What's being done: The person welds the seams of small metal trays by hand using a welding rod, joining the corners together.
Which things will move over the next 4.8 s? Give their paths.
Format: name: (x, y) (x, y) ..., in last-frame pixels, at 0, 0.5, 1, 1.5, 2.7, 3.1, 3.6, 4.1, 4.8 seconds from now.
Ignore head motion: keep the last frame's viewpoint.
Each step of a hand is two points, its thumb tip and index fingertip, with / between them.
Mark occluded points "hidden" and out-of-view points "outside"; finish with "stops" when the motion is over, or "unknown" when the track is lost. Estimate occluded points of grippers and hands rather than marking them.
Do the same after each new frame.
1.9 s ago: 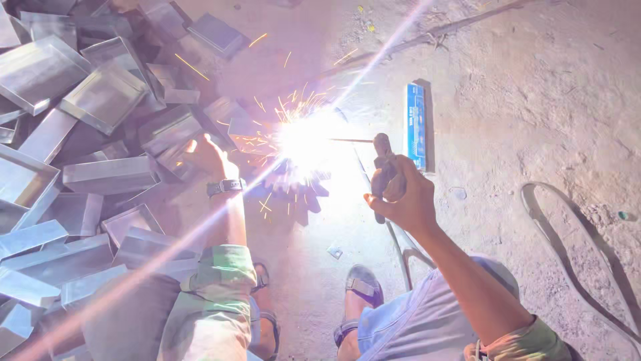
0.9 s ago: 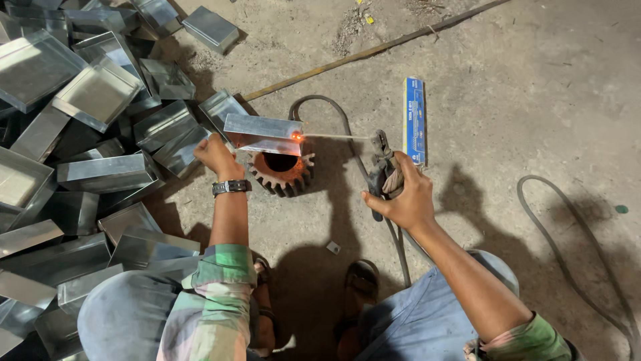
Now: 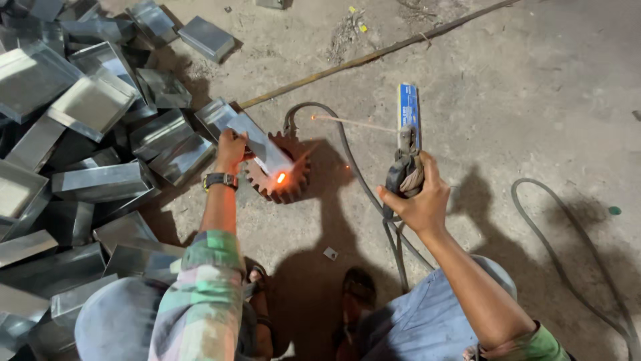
electrode holder with welding rod: (404, 170) (389, 175) (382, 177) (381, 176) (377, 177) (407, 167) (425, 161) (445, 151) (423, 152)
left hand: (245, 128)/(245, 132) (277, 135)/(274, 136) (266, 154)/(259, 136) (263, 154)/(256, 140) (264, 155)/(254, 146) (262, 156)/(257, 136) (267, 157)/(269, 149) (216, 66)/(209, 31) (218, 228)/(201, 228)
right hand: (380, 184)/(411, 153) (371, 194)/(401, 157) (365, 198)/(395, 158) (364, 198)/(394, 158) (362, 197)/(382, 164) (383, 180)/(417, 149) (398, 174)/(438, 145) (420, 163)/(456, 140) (400, 165)/(436, 138)

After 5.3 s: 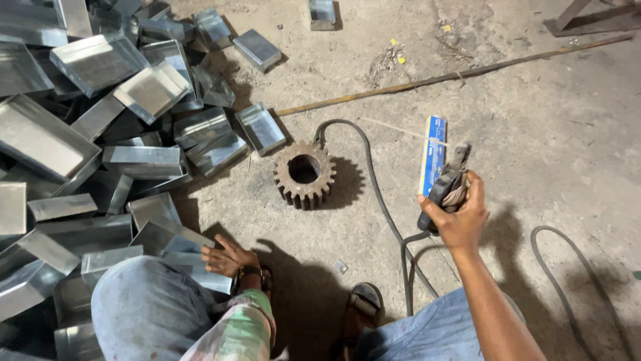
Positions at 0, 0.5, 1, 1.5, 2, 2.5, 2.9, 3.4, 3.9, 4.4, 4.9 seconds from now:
electrode holder with welding rod: (446, 186) (437, 185) (428, 192) (422, 196) (419, 198) (415, 200) (416, 200) (417, 198) (415, 199) (428, 193) (431, 193)
small metal tray: (198, 272) (204, 254) (295, 161) (305, 157) (305, 157) (305, 157) (305, 157) (305, 157) (305, 157) (305, 157) (295, 164)
left hand: (244, 249)/(227, 246) (226, 227)/(222, 235) (307, 160)/(307, 157) (285, 165)/(281, 168) (225, 178)/(218, 177) (226, 177)/(217, 178) (231, 179)/(220, 181) (232, 180)/(226, 180) (240, 181)/(229, 181) (268, 160)/(270, 165) (283, 150)/(280, 149)
right hand: (424, 195)/(458, 173) (415, 196)/(450, 173) (410, 202)/(440, 176) (403, 212)/(436, 180) (400, 217)/(430, 180) (397, 218)/(431, 181) (399, 218)/(422, 185) (399, 217)/(427, 182) (396, 217)/(420, 185) (406, 209)/(435, 180) (410, 205)/(443, 179)

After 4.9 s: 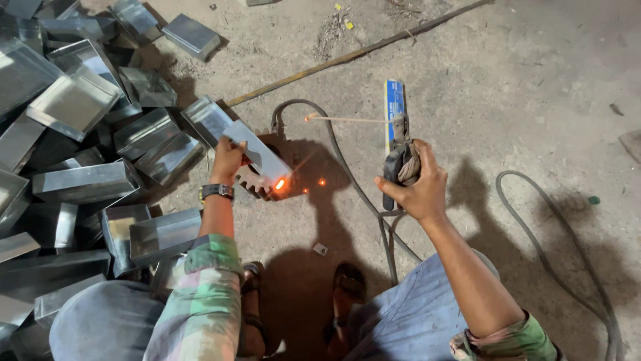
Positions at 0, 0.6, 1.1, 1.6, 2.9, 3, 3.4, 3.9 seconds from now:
electrode holder with welding rod: (399, 160) (390, 169) (389, 171) (384, 170) (397, 164) (397, 164) (385, 171) (384, 172)
small metal tray: (256, 153) (262, 148) (267, 148) (264, 149) (266, 150) (263, 152) (260, 165) (259, 139)
left hand: (245, 139)/(242, 137) (271, 129)/(271, 128) (253, 147)/(266, 133) (254, 148)/(266, 131) (260, 163)/(260, 147) (260, 175)/(262, 165) (242, 144)/(251, 156) (247, 132)/(247, 135)
right hand: (379, 177)/(409, 144) (371, 189)/(400, 150) (370, 193)/(402, 150) (367, 193)/(396, 150) (376, 180)/(407, 146) (376, 179)/(407, 145) (367, 189)/(396, 150) (366, 193)/(398, 151)

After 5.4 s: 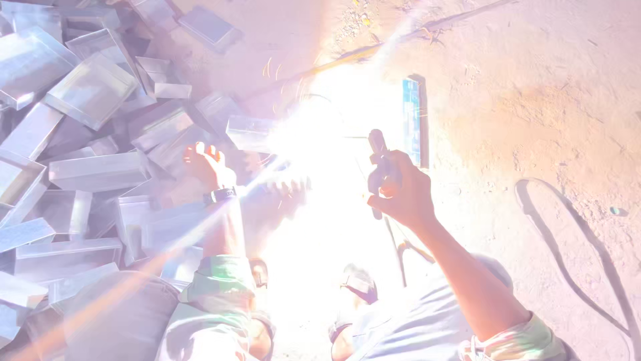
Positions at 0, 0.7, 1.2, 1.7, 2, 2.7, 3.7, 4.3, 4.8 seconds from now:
electrode holder with welding rod: (381, 172) (384, 168) (384, 169) (385, 172) (381, 174) (379, 176) (401, 162) (427, 154) (404, 158)
small metal tray: (260, 135) (260, 135) (259, 137) (263, 154) (264, 154) (264, 154) (265, 156) (263, 49) outside
left hand: (200, 144)/(189, 147) (220, 140)/(221, 145) (245, 129)/(244, 123) (280, 138)/(279, 138) (256, 119)/(256, 116) (211, 98)/(211, 100) (271, 164)/(264, 133) (238, 25)/(244, 14) (221, 204)/(190, 206)
right hand: (364, 193)/(385, 153) (365, 188)/(392, 149) (366, 189)/(397, 148) (367, 191)/(399, 152) (365, 195)/(396, 152) (363, 197)/(382, 160) (381, 178)/(411, 145) (402, 162)/(439, 141) (383, 172)/(416, 142)

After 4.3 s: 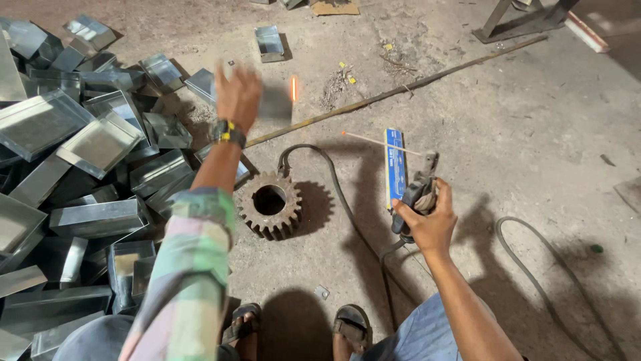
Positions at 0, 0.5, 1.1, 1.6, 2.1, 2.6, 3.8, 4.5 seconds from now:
electrode holder with welding rod: (418, 194) (397, 197) (363, 210) (368, 208) (396, 196) (385, 205) (376, 207) (372, 208)
small metal tray: (270, 103) (284, 6) (284, 6) hidden hidden hidden hidden hidden
small metal tray: (176, 264) (176, 264) (176, 264) (191, 252) (275, 172) (266, 178) stops
left hand: (251, 82)/(257, 73) (225, 241)/(194, 241) (207, 265)/(188, 282) (205, 247)/(205, 252) (252, 175)/(251, 176) (247, 178)/(249, 171) (212, 173)/(214, 171) (213, 178)/(215, 174)
right hand: (395, 201)/(428, 182) (378, 210)/(407, 183) (351, 229)/(369, 189) (354, 226)/(373, 187) (376, 211)/(402, 182) (368, 221)/(393, 189) (360, 223)/(385, 191) (357, 223)/(376, 194)

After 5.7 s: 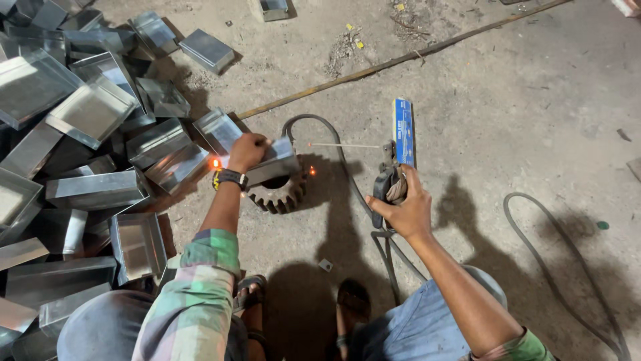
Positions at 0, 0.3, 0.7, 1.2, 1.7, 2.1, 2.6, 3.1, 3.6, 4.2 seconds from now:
electrode holder with welding rod: (388, 183) (384, 185) (376, 185) (377, 184) (373, 182) (382, 163) (393, 150) (390, 149) (390, 154) (383, 153)
small metal tray: (260, 163) (261, 166) (264, 165) (264, 165) (264, 165) (264, 165) (268, 171) (264, 183) (257, 147) (260, 147)
left hand: (267, 142)/(266, 139) (278, 155)/(278, 155) (238, 125)/(236, 126) (218, 118)/(215, 118) (222, 118)/(219, 117) (246, 135)/(240, 128) (266, 189)/(263, 175) (252, 157)/(259, 165) (253, 140)/(256, 145) (216, 152)/(215, 161)
right hand: (368, 197)/(397, 167) (367, 201)/(393, 169) (360, 202)/(385, 170) (365, 203)/(384, 169) (357, 200)/(376, 167) (364, 179)/(387, 149) (380, 161)/(403, 135) (381, 160)/(397, 135) (380, 169)/(396, 139) (373, 167)/(396, 138)

